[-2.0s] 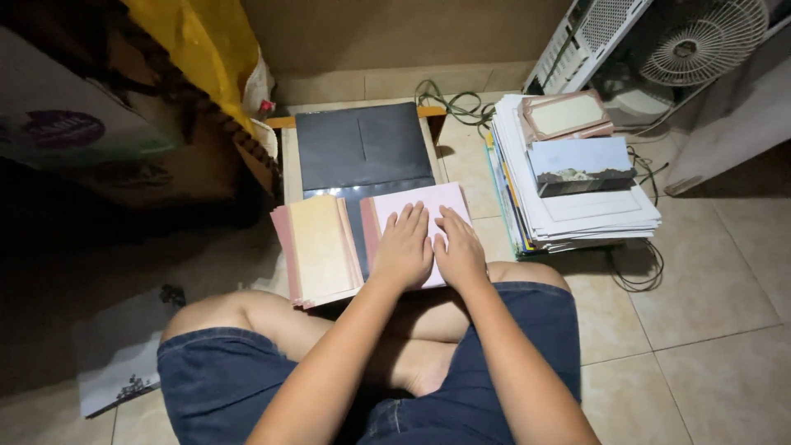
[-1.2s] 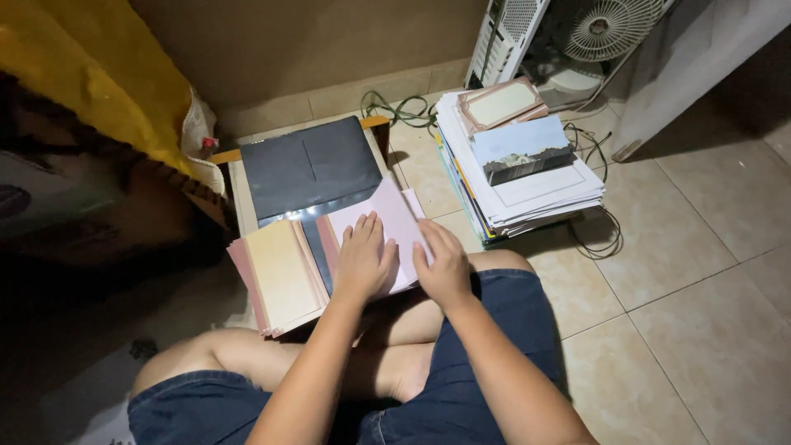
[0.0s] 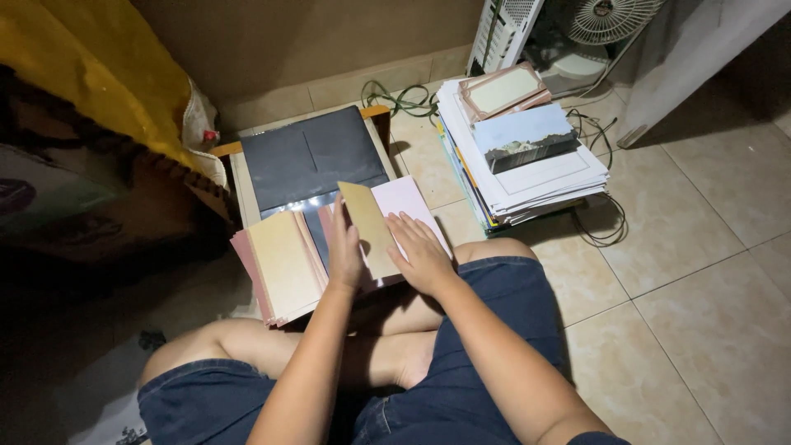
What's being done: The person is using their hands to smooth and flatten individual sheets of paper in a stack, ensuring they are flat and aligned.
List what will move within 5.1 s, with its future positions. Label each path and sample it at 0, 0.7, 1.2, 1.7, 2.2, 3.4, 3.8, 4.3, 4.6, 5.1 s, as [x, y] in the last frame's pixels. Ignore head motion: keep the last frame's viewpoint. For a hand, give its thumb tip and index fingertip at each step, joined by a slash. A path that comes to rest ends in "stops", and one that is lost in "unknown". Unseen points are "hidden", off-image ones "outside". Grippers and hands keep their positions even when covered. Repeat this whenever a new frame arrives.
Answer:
pink and cream card sheet: [367, 237] [356, 243] [353, 243] [355, 244] [357, 246] [354, 245] [355, 245] [354, 248] [355, 242] [354, 239]
left hand: [355, 225]/[339, 194] [378, 233]/[376, 208] [378, 233]/[375, 207] [379, 232]/[375, 207] [380, 234]/[377, 208] [375, 233]/[365, 206] [372, 226]/[361, 200] [373, 224]/[367, 199] [377, 226]/[368, 199] [378, 229]/[370, 202]
right hand: [388, 249]/[385, 220] [404, 253]/[382, 228] [400, 249]/[381, 225] [400, 246]/[382, 223] [401, 247]/[383, 224] [396, 240]/[378, 219] [397, 248]/[380, 225] [396, 250]/[381, 228] [395, 242]/[383, 219] [394, 238]/[385, 214]

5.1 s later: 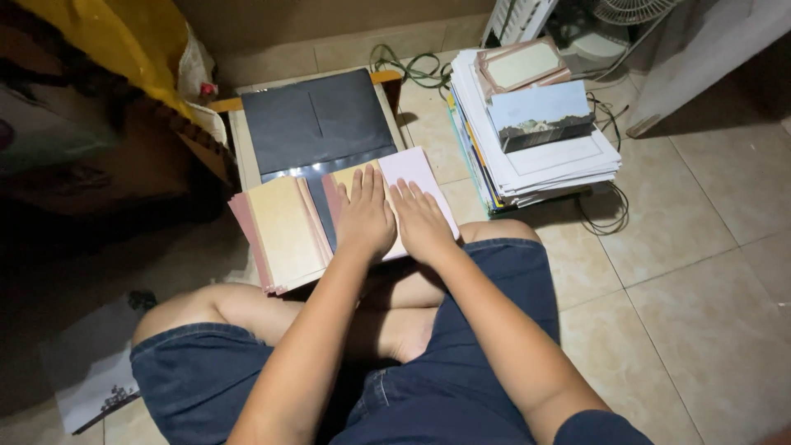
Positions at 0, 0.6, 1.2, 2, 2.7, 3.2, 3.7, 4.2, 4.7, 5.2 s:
right hand: [402, 214]/[393, 189] [400, 222]/[392, 198] [397, 211]/[381, 186] [399, 219]/[388, 194] [410, 237]/[390, 214] [397, 204]/[374, 179] [409, 225]/[396, 200] [406, 227]/[394, 203] [407, 224]/[385, 200] [402, 217]/[390, 192]

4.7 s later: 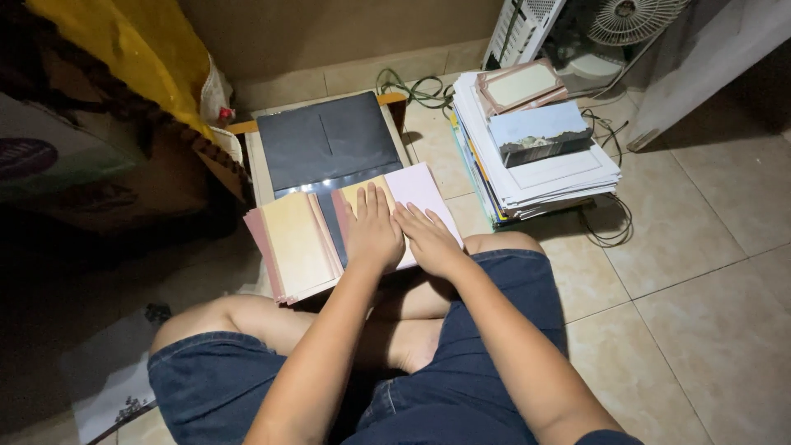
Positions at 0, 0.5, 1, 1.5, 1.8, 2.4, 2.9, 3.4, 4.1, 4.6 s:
pink and cream card sheet: [370, 227] [369, 226] [369, 227] [370, 228] [369, 227] [320, 240] [289, 248] stops
pink and cream card sheet: [418, 193] [418, 193] [418, 193] [418, 193] [418, 193] [418, 193] [418, 193] [418, 193] [411, 212] [407, 211]
left hand: [393, 219]/[380, 193] [392, 208]/[382, 183] [396, 224]/[384, 197] [394, 226]/[380, 195] [396, 228]/[389, 199] [348, 289]/[363, 250] [350, 282]/[334, 254] [394, 245]/[391, 220] [407, 215]/[399, 200] [402, 210]/[398, 197]
right hand: [414, 234]/[393, 211] [409, 227]/[397, 204] [405, 223]/[387, 199] [400, 202]/[374, 180] [421, 229]/[399, 206] [431, 232]/[414, 212] [432, 233]/[415, 214] [423, 237]/[414, 216] [426, 233]/[422, 211] [407, 249]/[405, 223]

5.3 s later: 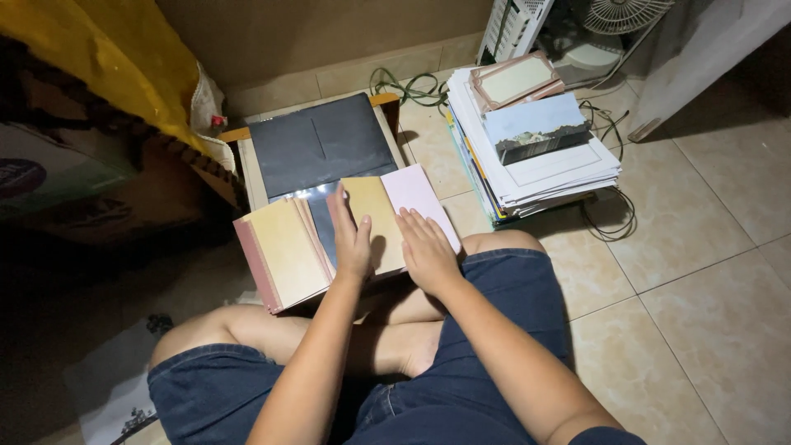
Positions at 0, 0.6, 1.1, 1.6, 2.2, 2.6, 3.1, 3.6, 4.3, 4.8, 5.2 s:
left hand: [368, 215]/[345, 184] [390, 220]/[389, 195] [381, 218]/[377, 189] [382, 216]/[373, 189] [383, 213]/[372, 187] [387, 208]/[381, 183] [386, 218]/[381, 192] [384, 216]/[375, 189] [383, 212]/[377, 186] [388, 226]/[378, 199] [389, 228]/[377, 200]
right hand: [404, 241]/[397, 215] [409, 246]/[393, 222] [403, 231]/[388, 207] [405, 233]/[383, 212] [405, 233]/[393, 207] [401, 230]/[392, 204] [400, 230]/[391, 204] [400, 223]/[384, 199] [403, 241]/[392, 216] [405, 233]/[387, 211] [395, 206]/[379, 181]

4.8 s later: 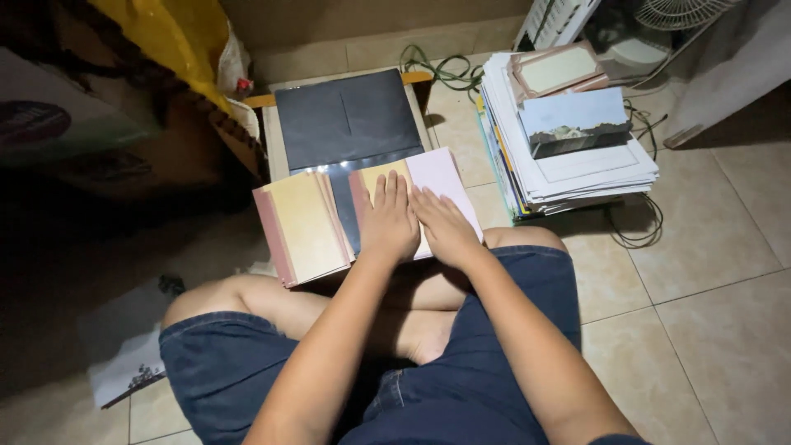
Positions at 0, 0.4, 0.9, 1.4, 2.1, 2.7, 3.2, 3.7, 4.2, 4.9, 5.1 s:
pink and cream card sheet: [384, 214] [388, 212] [384, 208] [385, 220] [297, 227] stops
pink and cream card sheet: [436, 177] [436, 177] [436, 177] [436, 177] [436, 177] [436, 177] [436, 177] [418, 204] [419, 201] [401, 206] [389, 210]
left hand: [411, 208]/[401, 180] [411, 210]/[400, 180] [415, 202]/[411, 174] [425, 275]/[424, 232] [367, 269]/[364, 238] unknown
right hand: [427, 217]/[410, 193] [420, 188]/[405, 161] [426, 213]/[418, 185] [436, 206]/[420, 183] [435, 206]/[421, 184] [437, 206]/[425, 185] [429, 210]/[420, 187] [455, 216]/[473, 201] [444, 226]/[446, 203] [416, 245]/[412, 216] [424, 233]/[418, 210]

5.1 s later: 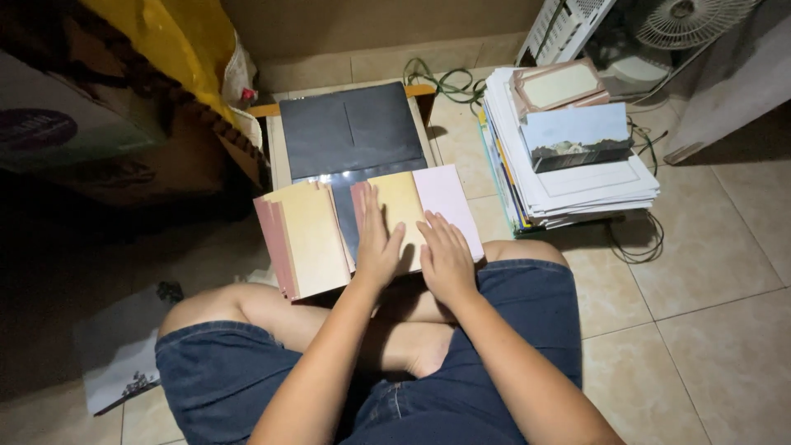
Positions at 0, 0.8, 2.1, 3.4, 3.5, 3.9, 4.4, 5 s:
left hand: [402, 221]/[379, 186] [415, 215]/[402, 189] [409, 216]/[402, 189] [408, 214]/[405, 186] [410, 210]/[405, 182] [410, 218]/[408, 191] stops
right hand: [424, 246]/[419, 223] [432, 242]/[423, 216] [426, 224]/[413, 198] [417, 216]/[412, 189] [423, 229]/[416, 202] [420, 217]/[415, 191] [423, 222]/[416, 196] [416, 218]/[410, 191]

